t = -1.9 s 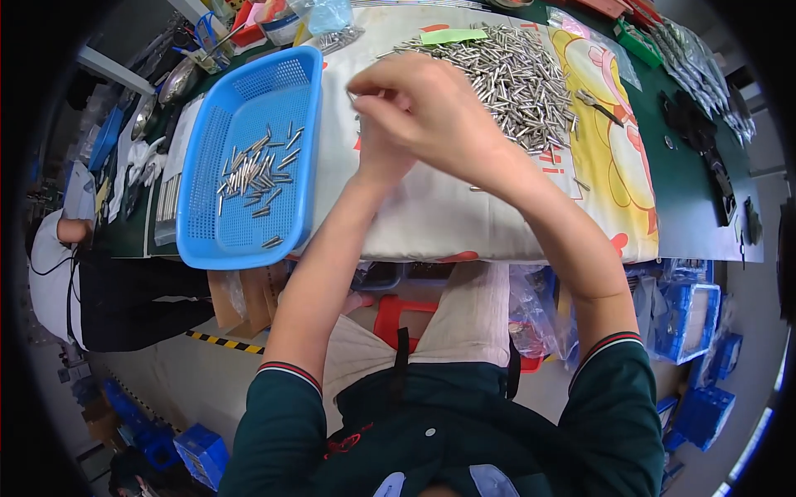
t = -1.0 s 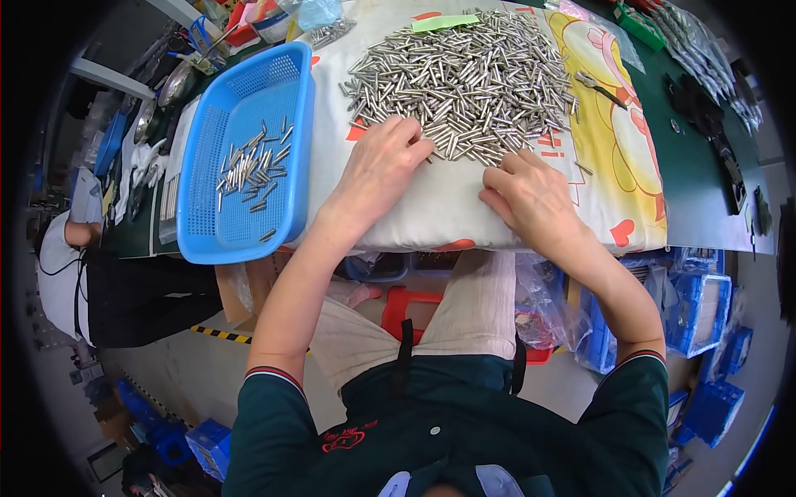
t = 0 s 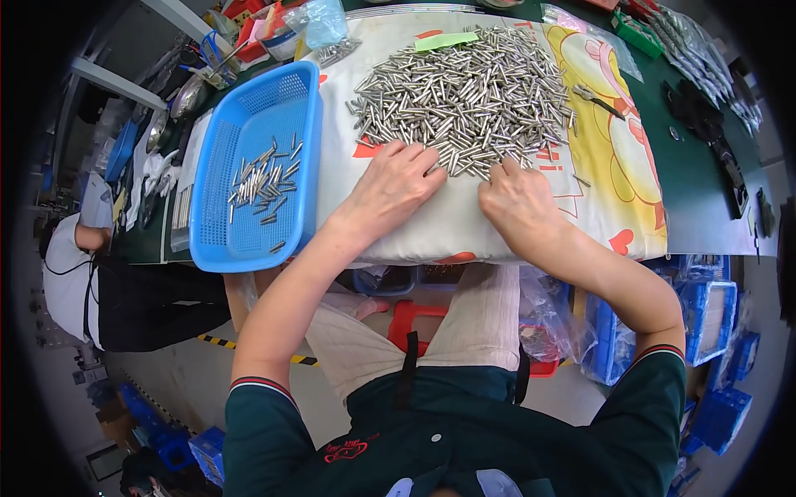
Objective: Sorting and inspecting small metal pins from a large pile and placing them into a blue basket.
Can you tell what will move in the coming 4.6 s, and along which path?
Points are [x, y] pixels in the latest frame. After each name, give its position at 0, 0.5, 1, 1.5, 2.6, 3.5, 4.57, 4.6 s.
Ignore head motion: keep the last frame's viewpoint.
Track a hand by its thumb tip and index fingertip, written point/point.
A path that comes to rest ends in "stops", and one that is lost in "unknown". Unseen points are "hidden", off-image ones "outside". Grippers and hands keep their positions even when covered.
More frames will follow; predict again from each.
small bunch of metal pins: [473, 135] [444, 68] [450, 90] [445, 91] [443, 100] [445, 110] [452, 114] [452, 114]
left hand: [424, 185]/[428, 180] [434, 86]/[430, 78] [437, 95]/[436, 87] [435, 100]/[433, 91] [435, 103]/[449, 101] [454, 122]/[449, 102] [449, 117]/[458, 103] [448, 116]/[459, 103]
right hand: [501, 205]/[497, 200] [455, 78]/[457, 70] [450, 98]/[450, 87] [449, 99]/[447, 88] [445, 102]/[450, 104] [452, 108]/[450, 109] [444, 108]/[445, 116] [444, 109]/[444, 116]

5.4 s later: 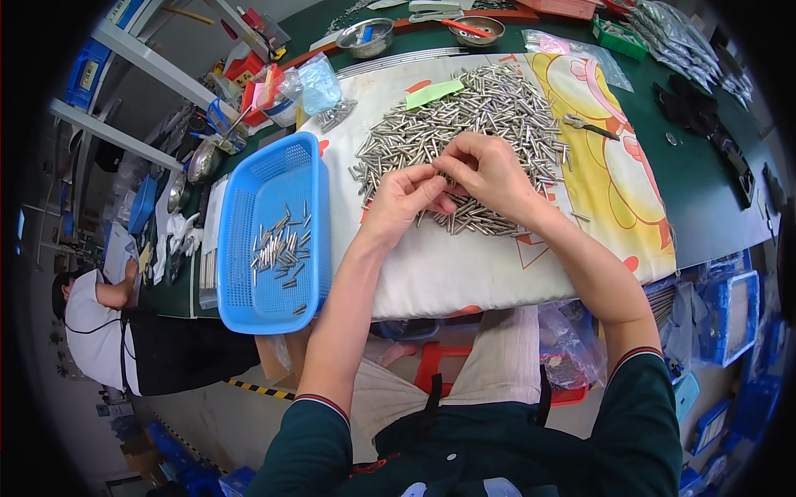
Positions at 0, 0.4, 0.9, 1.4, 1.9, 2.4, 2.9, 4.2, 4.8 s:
small bunch of metal pins: [439, 171] [441, 176] [388, 217] hidden hidden hidden hidden hidden hidden
small bunch of metal pins: hidden hidden hidden hidden hidden hidden hidden [450, 172] [440, 154]
left hand: [437, 177]/[450, 177] [439, 180]/[452, 190] [384, 221]/[393, 222] [248, 244]/[239, 235] [422, 232]/[422, 225] [434, 223]/[435, 216] [405, 228]/[404, 222] [441, 164]/[446, 154] [431, 161]/[436, 150]
right hand: [437, 161]/[444, 161] [433, 160]/[442, 178] [440, 159]/[441, 160] [455, 217]/[451, 219] [457, 203]/[456, 198] [475, 213]/[476, 208] [441, 222]/[443, 218] [459, 198]/[458, 192] [445, 164]/[448, 157]

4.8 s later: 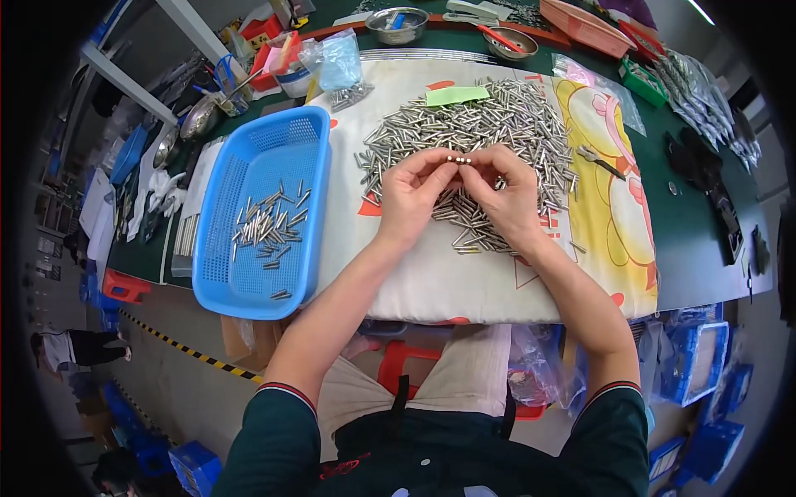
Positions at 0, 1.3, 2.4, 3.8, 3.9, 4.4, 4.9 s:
small bunch of metal pins: [459, 160] [459, 172] [458, 185] [460, 175] [427, 172] hidden hidden
left hand: [449, 166]/[455, 156] [448, 174]/[456, 167] [457, 192]/[459, 176] [425, 171]/[432, 140] [399, 149]/[399, 129] [389, 149]/[386, 134] [404, 156]/[406, 152]
right hand: [461, 172]/[465, 165] [461, 175]/[462, 179] [462, 180]/[460, 184] [455, 159]/[458, 176] [422, 158]/[423, 173] [257, 205]/[267, 194] [453, 208]/[454, 204]

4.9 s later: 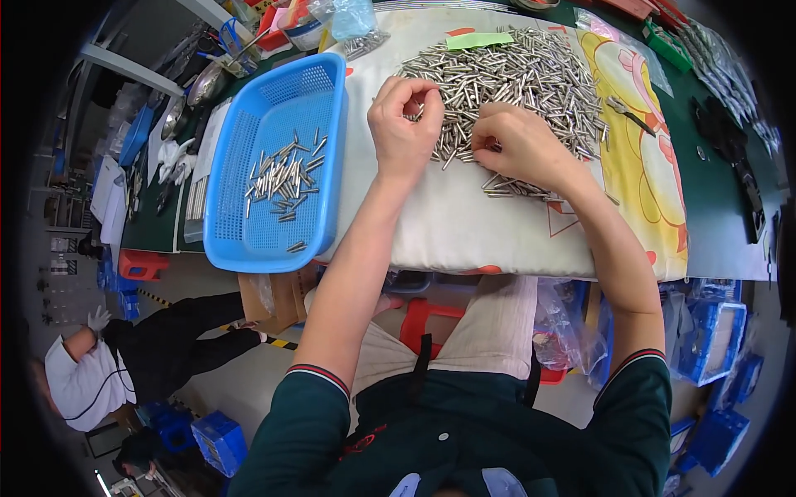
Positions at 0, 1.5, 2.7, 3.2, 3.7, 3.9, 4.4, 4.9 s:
small bunch of metal pins: hidden hidden [445, 180] [445, 142] [475, 104] [476, 107] [475, 110] [475, 117]
left hand: [428, 96]/[429, 93] [431, 176]/[441, 169] [424, 189]/[432, 181] [446, 142]/[450, 129] [463, 113]/[464, 98] [462, 114]/[464, 98] [466, 117]/[471, 109] [461, 114]/[473, 118]
right hand: [481, 151]/[482, 147] [475, 167]/[474, 163] [471, 222]/[472, 220] [472, 158]/[472, 151] [481, 113]/[482, 102] [480, 114]/[481, 102] [481, 119]/[482, 123] [479, 120]/[482, 126]

